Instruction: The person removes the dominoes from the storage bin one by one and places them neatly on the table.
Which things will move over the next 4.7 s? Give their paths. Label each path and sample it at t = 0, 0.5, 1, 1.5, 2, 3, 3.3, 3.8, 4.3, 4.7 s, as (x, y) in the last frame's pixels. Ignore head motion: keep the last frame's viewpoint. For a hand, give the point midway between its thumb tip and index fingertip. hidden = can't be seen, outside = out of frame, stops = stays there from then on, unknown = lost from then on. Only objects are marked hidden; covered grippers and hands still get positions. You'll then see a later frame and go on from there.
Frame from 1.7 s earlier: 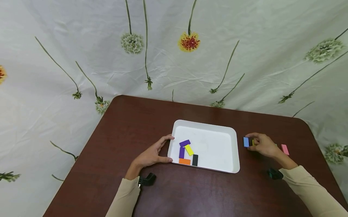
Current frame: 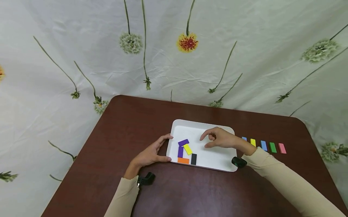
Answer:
yellow domino: (188, 149) (188, 149) (188, 149) (189, 149) (189, 147) (192, 145) (207, 143) (250, 151) (283, 165) (287, 166)
right hand: (196, 144) (183, 147) (180, 149) (181, 149) (181, 147) (184, 146) (199, 145) (243, 153) (273, 165) (278, 167)

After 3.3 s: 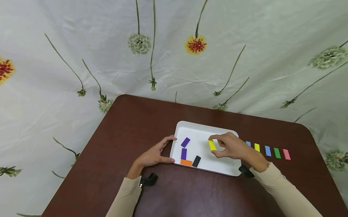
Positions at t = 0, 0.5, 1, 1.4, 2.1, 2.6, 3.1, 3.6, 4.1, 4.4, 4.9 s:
yellow domino: (212, 145) (256, 155) (289, 171) (292, 171) stops
right hand: (203, 148) (248, 157) (278, 170) (282, 172) (281, 170) (282, 169) (267, 163) (237, 148) (206, 131) (191, 134) (179, 141)

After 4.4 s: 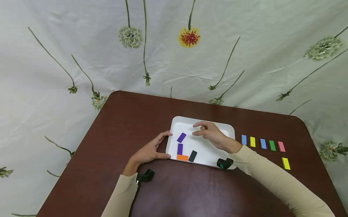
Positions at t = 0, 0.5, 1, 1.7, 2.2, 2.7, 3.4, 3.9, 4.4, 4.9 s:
purple domino: (182, 137) (181, 137) (181, 137) (186, 135) (213, 132) (252, 147) (276, 159) stops
right hand: (186, 130) (174, 137) (173, 138) (178, 137) (206, 135) (244, 148) (267, 159) (267, 160) (267, 161) (255, 152)

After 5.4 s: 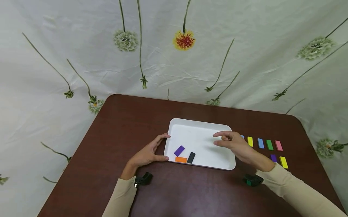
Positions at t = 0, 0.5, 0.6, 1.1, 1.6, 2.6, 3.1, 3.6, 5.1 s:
purple domino: (179, 151) (179, 151) (179, 151) (178, 150) (183, 147) (225, 142) (257, 152) (264, 156) (264, 155)
right hand: (206, 140) (179, 147) (176, 149) (172, 151) (177, 147) (218, 144) (249, 152) (255, 157) (201, 150)

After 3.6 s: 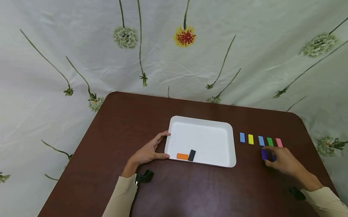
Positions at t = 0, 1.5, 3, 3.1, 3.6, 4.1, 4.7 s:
black domino: (192, 156) (192, 156) (196, 146) (197, 145) (222, 141) (252, 148) (254, 152)
right hand: (255, 155) (201, 148) (189, 147) (190, 146) (213, 142) (243, 148) (244, 152)

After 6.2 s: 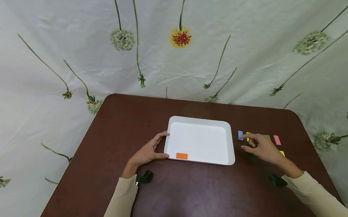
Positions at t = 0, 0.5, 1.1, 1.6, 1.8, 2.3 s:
orange domino: (182, 156) (182, 156) (182, 156) (185, 156) (185, 155) (210, 143)
right hand: (233, 144) (197, 145) (178, 154) (179, 156) (179, 155) (201, 145)

